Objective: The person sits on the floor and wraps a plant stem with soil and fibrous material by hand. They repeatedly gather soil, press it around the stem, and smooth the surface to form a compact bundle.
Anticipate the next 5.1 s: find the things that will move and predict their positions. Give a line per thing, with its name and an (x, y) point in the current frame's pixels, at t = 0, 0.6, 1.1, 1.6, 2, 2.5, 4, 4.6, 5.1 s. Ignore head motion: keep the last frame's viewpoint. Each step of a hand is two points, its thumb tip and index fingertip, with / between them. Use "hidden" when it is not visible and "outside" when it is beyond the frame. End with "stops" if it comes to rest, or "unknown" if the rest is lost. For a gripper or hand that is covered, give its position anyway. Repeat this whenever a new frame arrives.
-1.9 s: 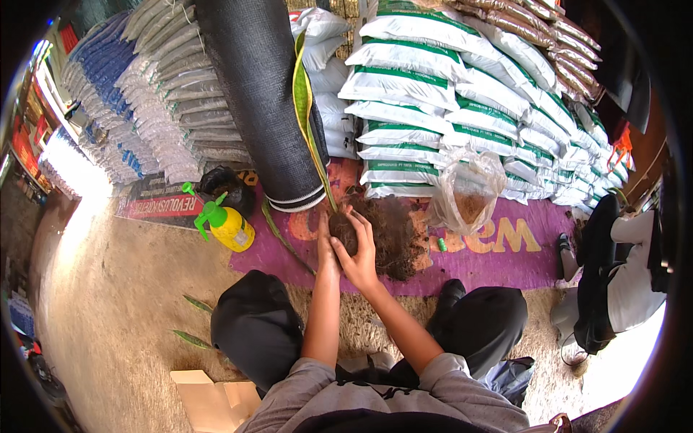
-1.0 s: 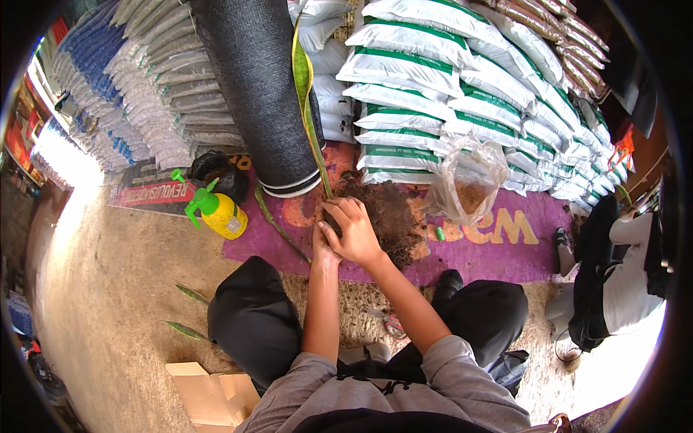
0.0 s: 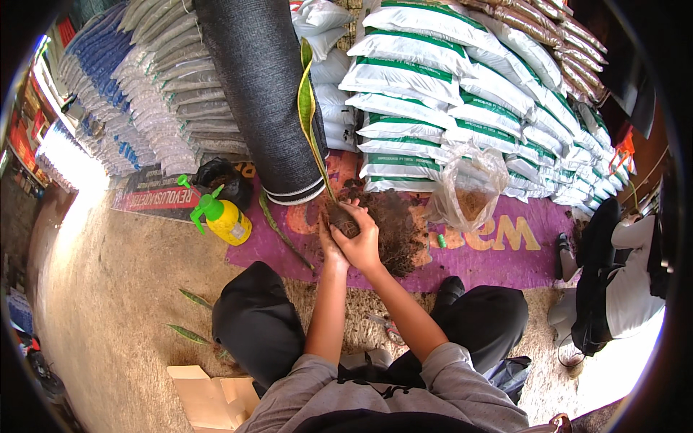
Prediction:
snake plant cutting with soil ball: (341, 219) (345, 223) (347, 223) (351, 226) (347, 226) (340, 240) (343, 247) (343, 246) (357, 229)
handful of fibrous soil: hidden hidden hidden hidden hidden hidden hidden (378, 218) (400, 205)
left hand: (320, 212)/(340, 197) (330, 210)/(346, 207) (313, 209)/(343, 203) (333, 209)/(350, 198) (333, 214)/(347, 207) (326, 217)/(339, 210) (329, 225)/(340, 224) (329, 227)/(340, 224) (344, 212)/(353, 211)
right hand: (332, 226)/(341, 204) (357, 224)/(365, 199) (339, 232)/(352, 205) (341, 231)/(353, 206) (336, 236)/(351, 204) (416, 242)/(417, 242) (384, 204)/(386, 198) (371, 219)/(377, 212) (388, 202)/(390, 198)

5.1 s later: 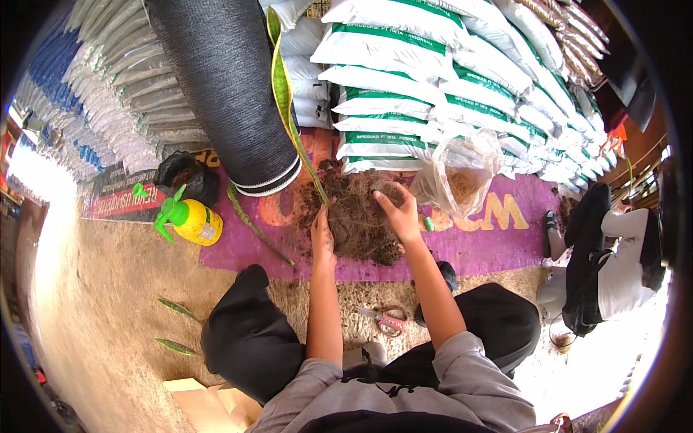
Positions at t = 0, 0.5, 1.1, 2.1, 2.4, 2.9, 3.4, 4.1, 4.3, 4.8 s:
handful of fibrous soil: (388, 196) (356, 217) hidden hidden hidden hidden hidden hidden hidden hidden
left hand: (323, 205)/(333, 201) (320, 205)/(340, 195) (330, 205)/(339, 195) (337, 203)/(344, 197) (340, 205)/(344, 197) (327, 206)/(341, 201) (317, 214)/(337, 201) stops
right hand: (374, 194)/(376, 187) (352, 230)/(348, 219) (357, 240)/(358, 231) (352, 229)/(352, 218) (356, 240)/(357, 218) (352, 241)/(353, 223) (328, 225)/(325, 204) (330, 230)/(335, 208) (331, 233)/(337, 212) (332, 249)/(345, 211)

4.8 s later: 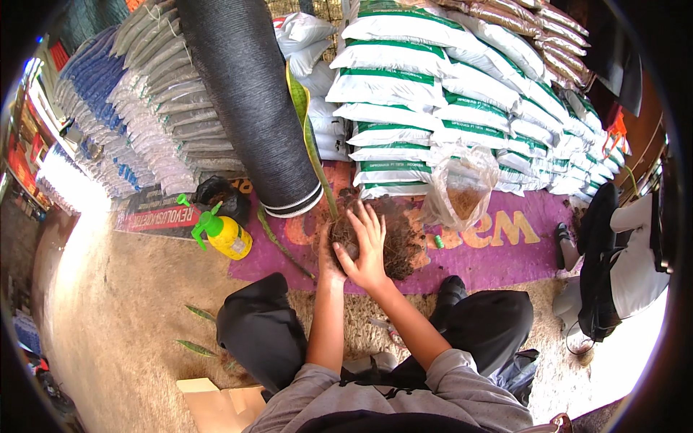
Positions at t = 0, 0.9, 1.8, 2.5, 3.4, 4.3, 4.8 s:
snake plant cutting with soil ball: (344, 236) (336, 241) (352, 231) (337, 238) (338, 238) (345, 250) (357, 265)
left hand: (326, 223)/(345, 210) (329, 229)/(340, 216) (322, 227)/(334, 219) (319, 235)/(335, 217) (320, 226)/(339, 214) (339, 238)/(350, 231) (351, 249)/(360, 245)
right hand: (338, 244)/(348, 213) (334, 256)/(336, 227) (345, 230)/(355, 212) (336, 237)/(336, 215) (344, 262)/(344, 221) (337, 260)/(346, 226) (354, 261)/(360, 239)

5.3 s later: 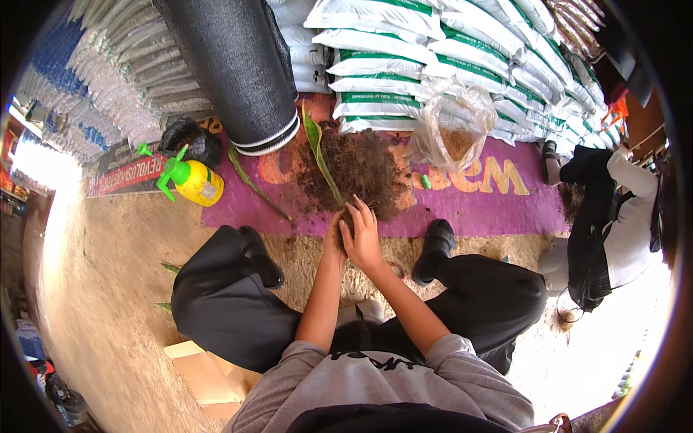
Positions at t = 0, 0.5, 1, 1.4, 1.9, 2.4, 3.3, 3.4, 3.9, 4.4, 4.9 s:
snake plant cutting with soil ball: (346, 224) (349, 220) (363, 222) (347, 216) (335, 217) (343, 213) (326, 215) (325, 216) (322, 215) (323, 215) (332, 214)
left hand: (336, 208)/(348, 203) (324, 210)/(349, 206) (328, 202)/(341, 202) (330, 200)/(353, 197) (324, 203)/(340, 197) (323, 198)/(340, 194) (306, 205)/(321, 194) (304, 206)/(320, 195) (300, 206)/(320, 195) (308, 205)/(325, 193) (321, 203)/(338, 192)
right hand: (343, 222)/(349, 204) (342, 220)/(351, 202) (370, 209)/(364, 203) (343, 217)/(352, 202) (329, 225)/(327, 213) (335, 223)/(358, 179) (330, 236)/(351, 200) (329, 236)/(348, 200) (337, 241)/(338, 193) (322, 242)/(333, 199) (321, 228)/(320, 197)

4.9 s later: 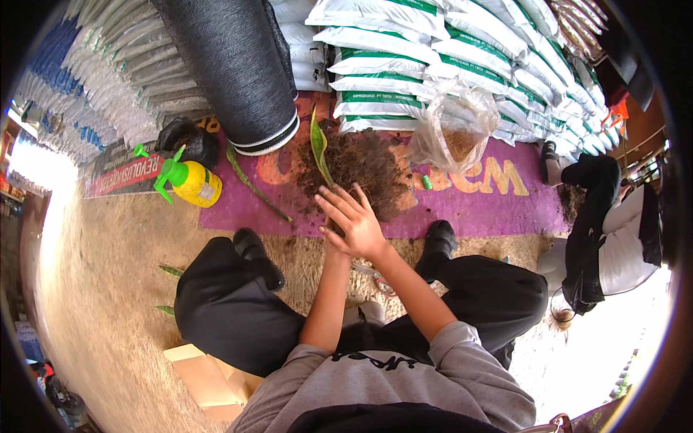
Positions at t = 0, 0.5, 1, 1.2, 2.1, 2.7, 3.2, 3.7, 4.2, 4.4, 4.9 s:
snake plant cutting with soil ball: (335, 216) (334, 219) (334, 219) (336, 216) (336, 222) (362, 221) (357, 220) (348, 225) (351, 224) (354, 225) (361, 218)
left hand: (322, 205)/(339, 194) (324, 205)/(339, 195) (324, 204)/(337, 195) (324, 205)/(337, 196) (326, 207)/(341, 197) (334, 214)/(354, 208) (337, 213)/(355, 207) (335, 209)/(354, 205) (336, 210)/(354, 205) (337, 211)/(354, 207) (320, 207)/(352, 205)
right hand: (324, 232)/(323, 200) (324, 223)/(332, 214) (317, 236)/(325, 204) (324, 227)/(329, 190) (327, 237)/(328, 206) (367, 211)/(371, 205) (351, 220)/(359, 206) (341, 229)/(345, 212) (343, 233)/(348, 215) (344, 234)/(348, 218) (351, 230)/(359, 203)

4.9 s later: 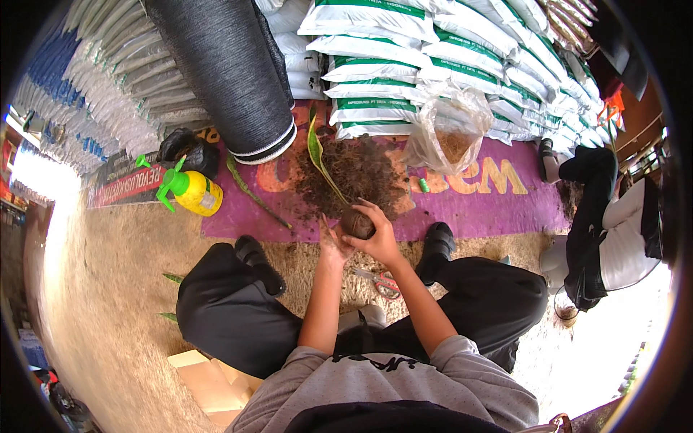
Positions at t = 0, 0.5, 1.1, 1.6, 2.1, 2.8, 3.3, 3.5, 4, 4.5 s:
snake plant cutting with soil ball: (357, 222) (359, 218) (335, 227) (332, 225) (331, 235) (343, 239) (350, 241) stops
clump of dark soil: hidden hidden hidden hidden hidden hidden hidden hidden (392, 176) (375, 167)
left hand: (318, 213)/(349, 210) (328, 213)/(351, 207) (323, 216)/(342, 207) (318, 218)/(335, 209) (316, 217)/(332, 212) (328, 222)/(343, 218) (337, 221)/(351, 220) stops
right hand: (348, 234)/(355, 207) (351, 223)/(363, 204) (328, 233)/(330, 217) (326, 233)/(331, 213) (436, 185)/(434, 183) (373, 214)/(367, 208) (361, 179)/(362, 155) (362, 184)/(360, 163) (389, 176)/(390, 170) (372, 180)/(387, 168)

